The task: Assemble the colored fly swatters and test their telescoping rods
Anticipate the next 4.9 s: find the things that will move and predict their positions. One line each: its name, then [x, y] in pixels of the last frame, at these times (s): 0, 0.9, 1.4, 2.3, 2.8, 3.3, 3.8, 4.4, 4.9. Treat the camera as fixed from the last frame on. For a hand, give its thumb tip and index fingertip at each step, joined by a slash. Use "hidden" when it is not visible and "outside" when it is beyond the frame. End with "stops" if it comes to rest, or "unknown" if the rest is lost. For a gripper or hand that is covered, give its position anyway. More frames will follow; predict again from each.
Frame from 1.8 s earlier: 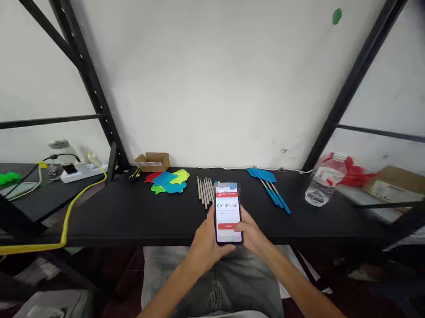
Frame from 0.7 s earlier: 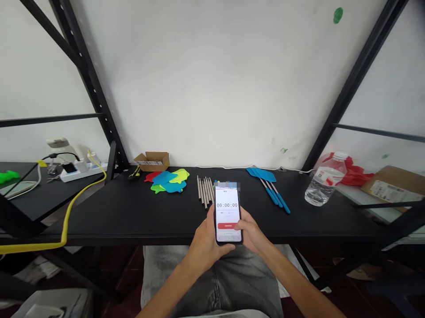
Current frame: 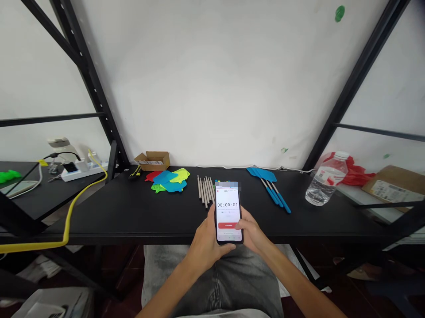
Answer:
black smartphone: [228, 214] [156, 203] [137, 201] [133, 200] [124, 210] stops
metal telescoping rod: [199, 186] [199, 186] [199, 186] [199, 186] [199, 186] [197, 183] [190, 176] [195, 180] [195, 181]
blue handle grip: hidden [233, 187] [233, 187] [233, 187] [233, 187] [230, 184] [231, 179] [225, 184] [223, 186]
left hand: [230, 245]/[217, 202] [162, 225]/[144, 199] [138, 216]/[125, 206] [143, 206]/[131, 194] [201, 197]/[199, 189] [198, 192]/[196, 192] [201, 181]/[200, 183] [204, 181]/[202, 181] [204, 181]/[202, 181]
right hand: [235, 228]/[227, 204] [220, 206]/[216, 191] [229, 204]/[225, 193] [240, 188]/[240, 184] [232, 189]/[234, 186] [231, 185]/[232, 188] [232, 182]/[230, 184] [226, 185]/[222, 187] [224, 187]/[221, 189]

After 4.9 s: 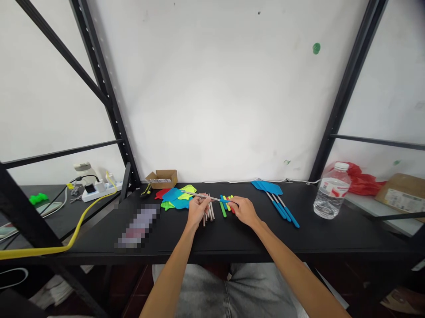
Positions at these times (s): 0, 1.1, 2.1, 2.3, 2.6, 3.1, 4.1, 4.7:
metal telescoping rod: [203, 197] [211, 197] [211, 197] [209, 193] [210, 193] [212, 192] [210, 195] [213, 196]
blue swatter head: [172, 194] [172, 194] [172, 194] [172, 194] [175, 194] [178, 187] [184, 189] [186, 187]
left hand: [211, 197]/[209, 197] [207, 195]/[209, 198] [211, 197]/[213, 197] [199, 194]/[200, 193] [178, 201]/[173, 195] [173, 194]/[172, 195] [192, 193]/[190, 196] [195, 194]/[195, 196]

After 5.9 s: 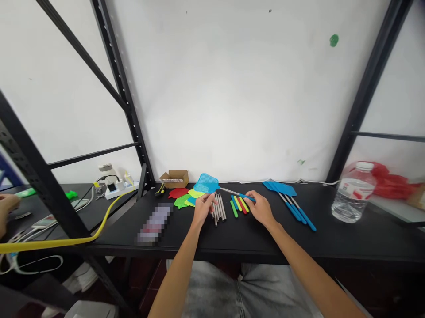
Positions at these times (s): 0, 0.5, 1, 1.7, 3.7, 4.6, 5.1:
metal telescoping rod: [229, 192] [259, 188] [276, 198] stops
blue handle grip: [248, 198] [273, 197] [290, 208] [291, 216] stops
blue swatter head: [207, 184] [243, 176] [261, 186] stops
metal telescoping rod: [213, 204] [213, 204] [213, 204] [213, 204] [212, 185] [212, 189] [216, 192]
yellow handle grip: hidden [248, 202] [248, 202] [247, 200] [244, 196] [238, 201] [238, 201]
left hand: [214, 194]/[216, 199] [219, 203]/[220, 203] [220, 204]/[221, 205] [225, 208]/[220, 211] [221, 190]/[220, 195] [222, 192]/[222, 193] [228, 197]/[228, 198]
right hand: [247, 198]/[246, 197] [272, 196]/[273, 196] [289, 206]/[290, 207] [250, 204]/[251, 204] [250, 201]/[247, 202] [242, 205]/[240, 202] [242, 204]/[239, 202]

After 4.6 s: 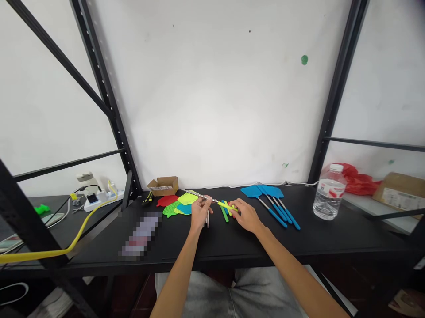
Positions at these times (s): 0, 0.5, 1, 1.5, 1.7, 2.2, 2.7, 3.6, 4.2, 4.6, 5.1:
metal telescoping rod: [202, 196] [205, 198] [208, 201] [210, 202] [210, 202] [217, 195] [218, 196] [217, 196] [212, 204] stops
yellow swatter head: [188, 198] [188, 198] [188, 198] [188, 198] [188, 198] [188, 198] [190, 197] [191, 188] [185, 193] stops
left hand: [212, 198]/[212, 199] [218, 202]/[218, 204] [203, 195]/[208, 200] [208, 196]/[214, 200] [210, 197]/[215, 201] [199, 198]/[201, 196] [196, 207]/[195, 201] [188, 199]/[188, 197] [196, 197]/[195, 196] [199, 200]/[196, 198] [201, 200]/[198, 199]

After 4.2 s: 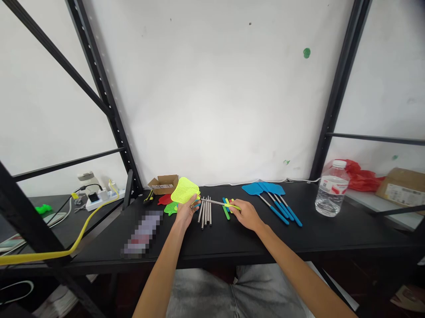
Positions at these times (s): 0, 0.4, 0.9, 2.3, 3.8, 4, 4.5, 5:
metal telescoping rod: [213, 201] [214, 202] [215, 200] [244, 198] stops
yellow handle grip: [232, 206] [233, 206] [233, 206] [255, 205] [262, 209] stops
yellow swatter head: [185, 191] [186, 191] [187, 191] [230, 188] stops
metal telescoping rod: [201, 211] [201, 211] [201, 211] [201, 211] [206, 202] [205, 203] [205, 203] [211, 200]
left hand: [197, 195]/[196, 194] [200, 198]/[197, 196] [202, 198]/[199, 197] [206, 210]/[207, 211] [210, 209]/[205, 213] [208, 209]/[205, 213] [208, 211]/[206, 214] [207, 205]/[204, 209]
right hand: [231, 207]/[228, 207] [231, 206]/[229, 208] [231, 206]/[228, 210] [256, 203]/[254, 204] [236, 207]/[233, 207] [235, 207]/[232, 208] stops

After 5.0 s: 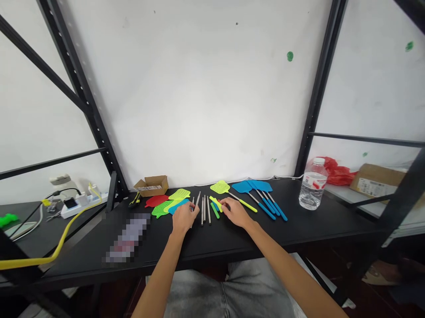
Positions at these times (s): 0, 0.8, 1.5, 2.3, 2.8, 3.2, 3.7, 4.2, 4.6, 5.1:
metal telescoping rod: [197, 201] [181, 197] [190, 198] [199, 200] [206, 195] [206, 196] [207, 195] [207, 195] [207, 197] [209, 198]
yellow handle grip: [216, 202] [214, 204] [213, 205] [221, 201] [225, 198] [224, 198] [225, 198] stops
yellow swatter head: [180, 194] [180, 194] [180, 194] [180, 194] [183, 198] [186, 196] [189, 195] [190, 195] stops
left hand: [196, 206]/[194, 210] [182, 197]/[182, 199] [190, 197]/[190, 198] [184, 201]/[186, 194] [185, 201]/[183, 197] [189, 199]/[185, 199] [190, 198]/[189, 198] [189, 198]/[189, 199] [191, 200]/[191, 204] [193, 200]/[194, 201]
right hand: [223, 205]/[220, 205] [221, 207]/[218, 207] [221, 207]/[218, 207] [229, 198]/[225, 201] [233, 195]/[231, 202] [231, 195]/[230, 203] [232, 195]/[229, 201] [232, 195]/[229, 202] [232, 195]/[231, 201] [235, 193]/[233, 200]

